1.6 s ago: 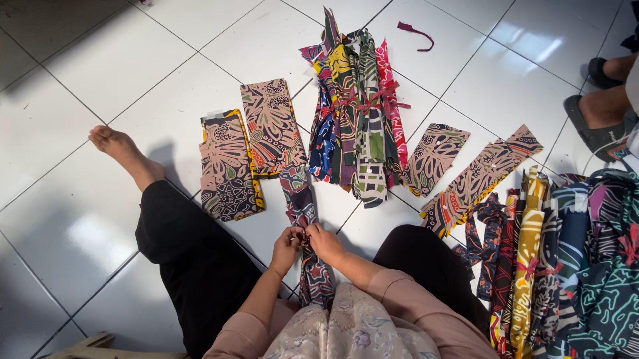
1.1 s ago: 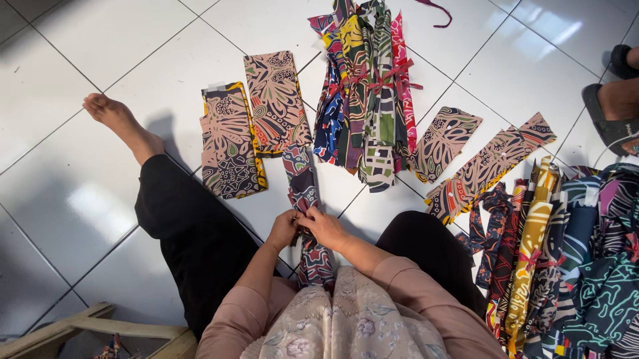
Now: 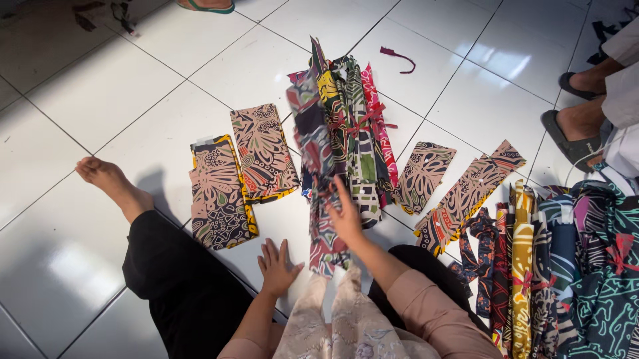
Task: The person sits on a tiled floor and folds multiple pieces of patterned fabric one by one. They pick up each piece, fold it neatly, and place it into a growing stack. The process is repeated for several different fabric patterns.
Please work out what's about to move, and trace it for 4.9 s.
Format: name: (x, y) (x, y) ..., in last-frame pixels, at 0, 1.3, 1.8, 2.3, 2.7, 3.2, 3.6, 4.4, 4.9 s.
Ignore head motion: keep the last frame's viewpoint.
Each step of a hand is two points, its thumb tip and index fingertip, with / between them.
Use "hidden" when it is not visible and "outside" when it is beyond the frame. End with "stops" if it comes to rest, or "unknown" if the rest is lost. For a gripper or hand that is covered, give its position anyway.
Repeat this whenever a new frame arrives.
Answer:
maroon and grey patterned fabric bundle: (319, 175) (341, 126) stops
pink fabric rectangle with orange accents: (265, 153) (265, 153) (265, 153) (263, 151) (257, 144) (277, 157) (304, 228) (303, 256) (329, 277)
pink and black fabric rectangle: (220, 194) (220, 194) (220, 194) (220, 194) (220, 194) (220, 194) (213, 194) (233, 183) (298, 237)
left hand: (300, 266)/(281, 241) (282, 241)/(275, 236) (248, 179)/(242, 183) (244, 168)/(243, 172) (244, 159)/(243, 161) (251, 174)/(256, 163) (248, 235)/(238, 233) (259, 226)/(257, 222) (296, 268)/(283, 260)
right hand: (328, 206)/(338, 175) (323, 191)/(327, 164) (311, 236)/(307, 222) (308, 242)/(303, 228) (308, 241)/(304, 231) (323, 211)/(307, 223) (310, 231)/(309, 222) (315, 214)/(307, 224) (313, 243)/(313, 224)

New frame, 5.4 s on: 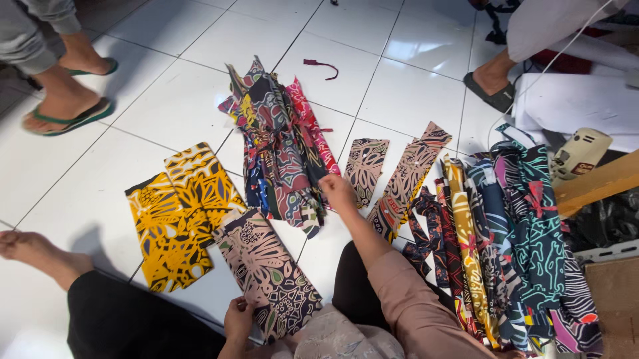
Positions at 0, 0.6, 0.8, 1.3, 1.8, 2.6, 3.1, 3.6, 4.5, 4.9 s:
pink and black fabric rectangle: (267, 274) (260, 273) (266, 275) (270, 275) (282, 306) (272, 303) (240, 260) stops
small pink patterned fabric piece: (364, 171) (361, 165) (366, 166) (349, 192) (257, 259) (252, 253) (248, 246) stops
left hand: (255, 300)/(245, 298) (252, 297)/(241, 301) (254, 299)/(244, 302) (247, 284)/(236, 280) (244, 270)/(240, 267) (267, 267)/(255, 247) (326, 239)/(327, 228) (349, 228)/(362, 218) (374, 209)/(376, 205) (374, 208)/(377, 197)
right hand: (323, 184)/(324, 183) (343, 174)/(349, 176) (346, 174)/(348, 172) (346, 198)/(347, 198) (299, 267)/(298, 258) (377, 214)/(381, 210) (372, 213)/(379, 209) (370, 210)/(368, 205) (406, 198)/(395, 212) (437, 140)/(434, 133)

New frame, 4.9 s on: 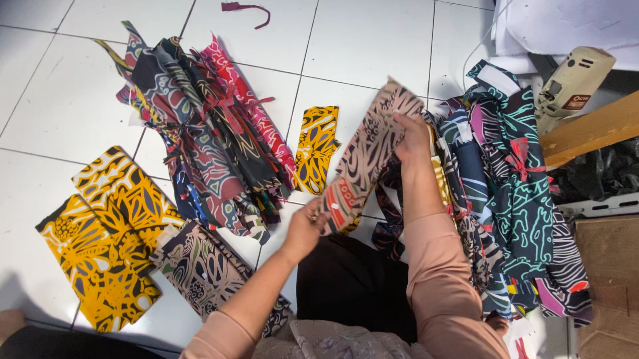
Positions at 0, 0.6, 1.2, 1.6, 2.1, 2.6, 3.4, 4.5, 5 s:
long pink patterned fabric piece: (371, 155) (160, 295) outside (170, 294) (162, 311) (218, 284) (221, 280) stops
dark patterned fabric tie strip: hidden hidden hidden hidden hidden hidden (396, 229) (414, 250) (413, 251)
left hand: (330, 213)/(332, 199) (227, 350)/(232, 345) outside outside/(190, 350) (194, 335)/(197, 327) (241, 319)/(229, 311) (216, 314)/(209, 317) (197, 314)/(194, 310) (196, 316)/(192, 312)
right hand: (398, 115)/(394, 105) (165, 264)/(153, 245) (260, 281)/(250, 282) (155, 283)/(150, 262) (110, 314)/(106, 294) (224, 269)/(213, 242) (399, 223)/(406, 220) (419, 248)/(422, 244) (422, 242)/(420, 237)

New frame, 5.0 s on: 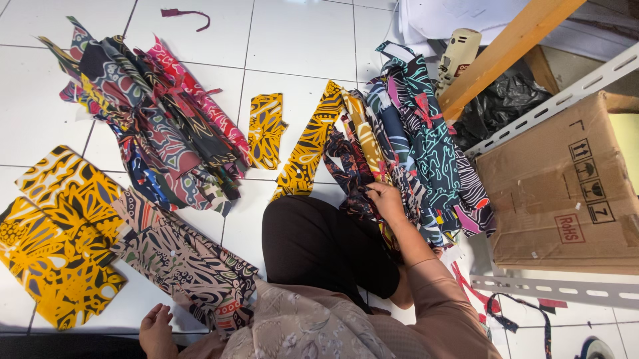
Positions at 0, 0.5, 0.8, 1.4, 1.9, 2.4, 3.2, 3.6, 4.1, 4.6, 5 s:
long pink patterned fabric piece: (183, 259) (183, 259) (183, 259) (174, 265) (171, 278) (144, 276) (165, 272) (155, 277) (149, 285) (135, 219) (166, 156)
dark patterned fabric tie strip: (360, 196) (335, 208) (263, 256) (288, 239) (270, 239) (270, 239) (270, 239) (270, 239) (270, 239) (270, 239) (248, 270)
left hand: (165, 302)/(161, 301) (192, 287)/(168, 277) (233, 275)/(241, 275) (207, 303)/(207, 287) (177, 283)/(186, 290) (143, 285)/(133, 280) (161, 279)/(153, 286) (149, 285)/(114, 292) (157, 279)/(133, 292) (117, 300)/(104, 291) (218, 290)/(217, 281)
right hand: (368, 191)/(366, 188) (307, 169)/(311, 165) (190, 277)/(197, 268) (206, 275)/(201, 260) (210, 299)/(186, 282) (177, 288)/(165, 264) (189, 283)/(175, 269) (190, 270)/(179, 249) (192, 322)/(168, 298) (167, 245)/(160, 224) (186, 191)/(182, 167)

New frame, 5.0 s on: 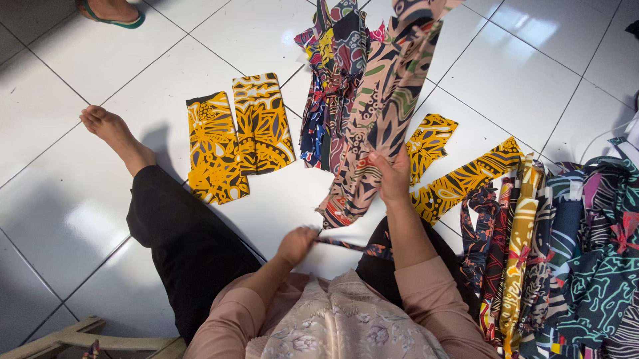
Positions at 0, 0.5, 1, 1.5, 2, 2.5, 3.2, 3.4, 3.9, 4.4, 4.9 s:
long pink patterned fabric piece: (384, 120) (291, 216) (288, 217) (295, 216) (292, 222) (290, 222) (291, 213) (290, 211) (294, 213) (293, 213) (296, 218)
dark patterned fabric tie strip: (351, 245) (320, 199) (322, 195) (295, 225) (287, 228) (307, 230) (297, 224) (290, 222) (293, 221) stops
left hand: (312, 241)/(315, 233) (270, 226)/(271, 224) (273, 240)/(264, 238) (290, 232)/(289, 231) (297, 235)/(299, 230) (297, 238)/(300, 232) (300, 227)/(303, 224) (287, 217)/(295, 207) (293, 226)/(292, 215) (292, 219)/(292, 220) (279, 225)/(277, 229)
right hand: (371, 155)/(381, 134) (296, 231)/(305, 221) (310, 201)/(313, 196) (301, 231)/(301, 227) (293, 227)/(287, 223) (309, 225)/(304, 211) (296, 214)/(291, 214) (298, 223)/(291, 212) (297, 229)/(297, 228) (298, 219)/(297, 219) (315, 214)/(314, 214)

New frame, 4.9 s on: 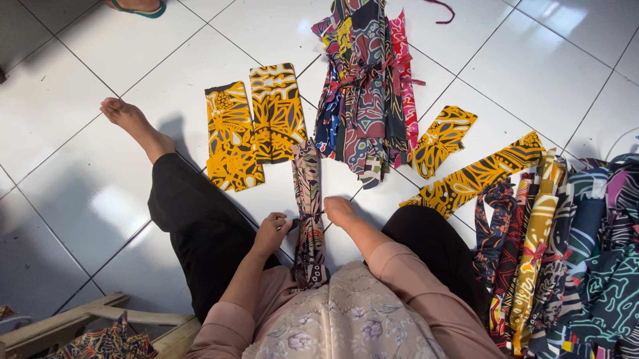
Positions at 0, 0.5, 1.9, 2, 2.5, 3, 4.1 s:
long pink patterned fabric piece: (309, 214) (300, 209) (305, 206) (306, 207) (305, 207) (307, 207) (304, 189)
dark patterned fabric tie strip: (308, 216) (308, 211) (295, 205) (296, 205) (296, 206) (302, 212) (305, 186)
left hand: (291, 222)/(289, 225) (299, 208)/(304, 200) (302, 222)/(287, 197) (303, 222)/(286, 195) (302, 222)/(287, 196) (302, 218)/(300, 215) (301, 187)/(295, 186)
right hand: (328, 210)/(327, 210) (324, 210)/(325, 210) (304, 218)/(305, 216) (304, 216)/(306, 214) (305, 215)/(305, 215) (311, 214)/(309, 216) (308, 202)/(312, 175)

